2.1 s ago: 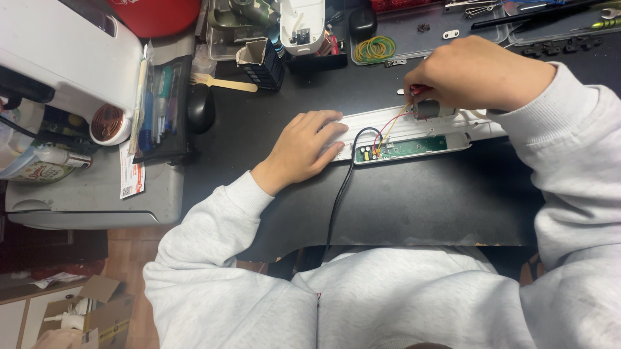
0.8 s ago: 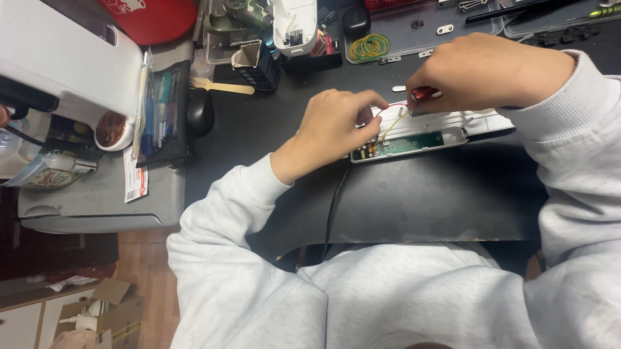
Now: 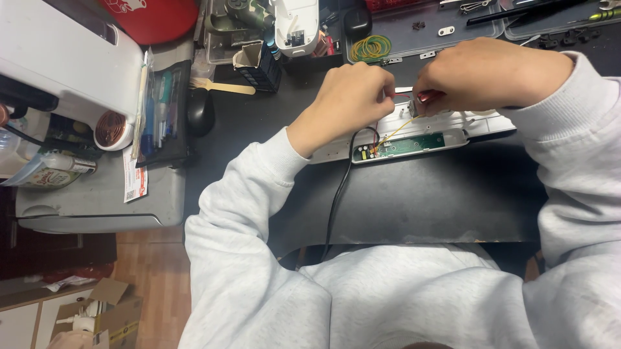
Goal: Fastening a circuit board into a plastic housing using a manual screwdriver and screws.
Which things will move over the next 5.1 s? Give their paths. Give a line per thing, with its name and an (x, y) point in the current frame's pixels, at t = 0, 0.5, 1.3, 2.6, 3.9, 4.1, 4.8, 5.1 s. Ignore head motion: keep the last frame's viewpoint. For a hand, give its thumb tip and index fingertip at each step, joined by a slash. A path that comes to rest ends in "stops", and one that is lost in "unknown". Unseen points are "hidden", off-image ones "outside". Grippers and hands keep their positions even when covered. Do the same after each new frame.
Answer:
red-handled screwdriver: (429, 97) (424, 101) (421, 103) (450, 74) stops
left hand: (381, 100)/(387, 101) (396, 100)/(404, 99) (396, 98)/(400, 101) (401, 99)/(407, 98) (397, 94)/(421, 93) (404, 91)/(422, 97) (412, 93)/(421, 99) (403, 92)/(422, 101)
right hand: (426, 112)/(440, 111) (428, 108)/(440, 108) (427, 111)/(436, 112) (458, 89)/(469, 93) (452, 89)/(461, 91) stops

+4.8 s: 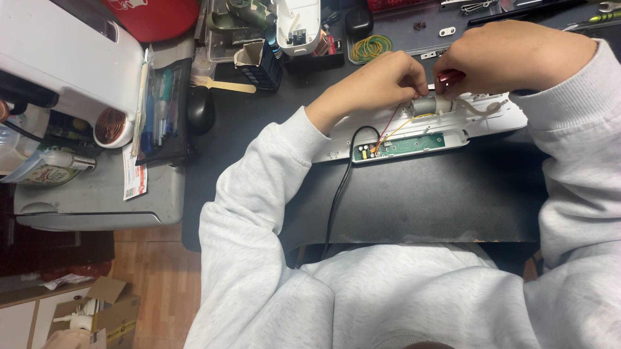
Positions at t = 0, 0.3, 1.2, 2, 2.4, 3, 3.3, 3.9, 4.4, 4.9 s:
left hand: (413, 93)/(422, 99) (404, 92)/(422, 101) (403, 91)/(422, 90) (397, 94)/(407, 101) (396, 94)/(405, 104) (402, 92)/(409, 101) (403, 92)/(412, 100) (409, 92)/(415, 101) (406, 90)/(418, 101) (410, 91)/(421, 99)

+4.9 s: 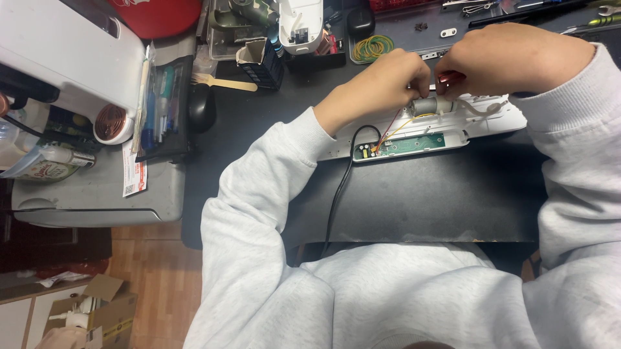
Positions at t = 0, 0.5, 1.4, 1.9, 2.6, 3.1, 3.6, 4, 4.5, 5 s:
long white plastic housing with circuit board: (415, 126) (415, 126) (415, 126) (415, 126) (415, 126) (415, 126) (415, 126) (415, 126) (389, 117) (433, 119)
red-handled screwdriver: (449, 79) (449, 79) (448, 78) (448, 78) (449, 79) (451, 80) (450, 79) (449, 79) (366, 149) (404, 81)
small gray and white motor pump: (431, 106) (430, 106) (430, 106) (429, 106) (430, 106) (442, 108) (434, 107) (429, 106) (446, 101) (446, 101)
black power cord: (343, 184) (343, 184) (343, 184) (343, 184) (343, 184) (343, 184) (343, 184) (343, 184) (343, 184) (322, 176)
left hand: (411, 91)/(422, 100) (414, 90)/(428, 102) (406, 100)/(413, 100) (404, 93)/(415, 103) (416, 94)/(422, 96) (410, 107)/(417, 114) (414, 103)/(420, 113) (394, 106)/(386, 103) (333, 164)/(335, 118) (337, 156)/(341, 110)
right hand: (454, 90)/(460, 95) (451, 90)/(462, 94) (454, 91)/(459, 92) (453, 90)/(463, 93) (453, 90)/(461, 92) (458, 88)/(467, 91) (458, 84)/(467, 90) (453, 91)/(458, 96) (371, 151)/(359, 144) (349, 129)/(357, 129)

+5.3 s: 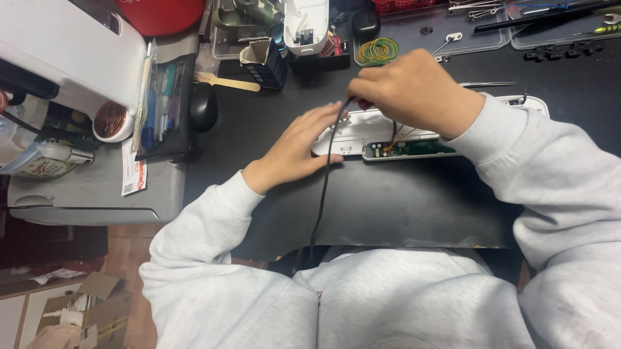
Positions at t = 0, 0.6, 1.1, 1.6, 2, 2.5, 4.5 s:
red-handled screwdriver: (367, 103) (368, 108) (358, 114) (355, 114) (360, 113) (366, 122) (459, 8)
black power cord: (326, 176) (337, 185) (346, 192) (346, 189) (345, 188) stops
left hand: (341, 157)/(344, 119) (349, 163)/(333, 165) (354, 184)/(345, 180) (347, 170)/(342, 162) (346, 155)/(345, 158) stops
right hand: (371, 84)/(369, 94) (356, 125)/(357, 119) (349, 136)/(356, 120) (348, 140)/(352, 121) (354, 131)/(354, 120) (371, 117)/(365, 118) (452, 25)/(451, 21)

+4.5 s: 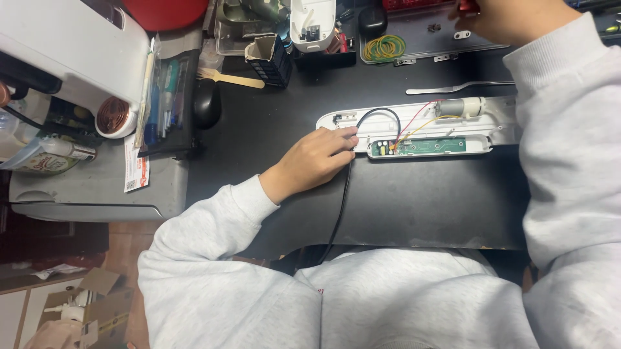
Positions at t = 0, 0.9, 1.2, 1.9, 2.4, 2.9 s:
red-handled screwdriver: (467, 7) (464, 18) (465, 18) (465, 7) (385, 110) (364, 137)
small white two-hole cord clamp: (462, 35) (452, 36) (450, 34) (444, 16) (360, 120) (348, 146)
left hand: (352, 152)/(345, 158) (352, 150)/(347, 158) (352, 150)/(347, 157) (343, 153)/(353, 151) (349, 148)/(349, 127) (348, 153)/(349, 124)
right hand: (459, 24)/(458, 21) (458, 31)/(451, 27) (456, 39)/(473, 31) (449, 33)/(452, 25) (380, 124)/(378, 117) (365, 147)/(365, 138)

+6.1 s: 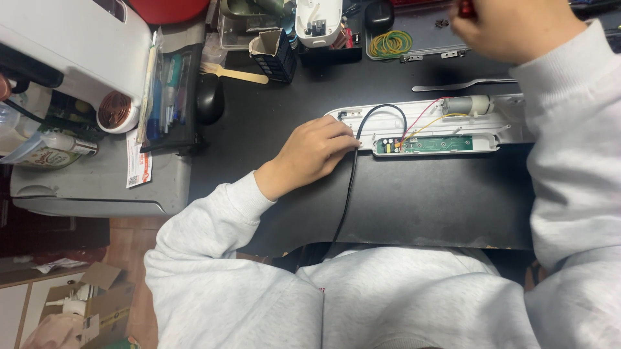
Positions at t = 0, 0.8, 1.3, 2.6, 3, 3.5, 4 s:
red-handled screwdriver: (467, 9) (381, 134) (376, 138) (375, 154) (377, 150) (377, 143) (378, 137)
left hand: (349, 147)/(357, 145) (355, 144)/(352, 144) (355, 144)/(360, 120) (351, 145)/(356, 118) (353, 144)/(357, 138) (353, 140)/(353, 137) (349, 135)/(351, 132)
right hand: (457, 19)/(461, 21) (369, 133)/(388, 121) (379, 140)/(376, 132) (378, 149)/(375, 146) (382, 148)/(380, 144) (381, 141)/(383, 135) (376, 139)/(377, 132)

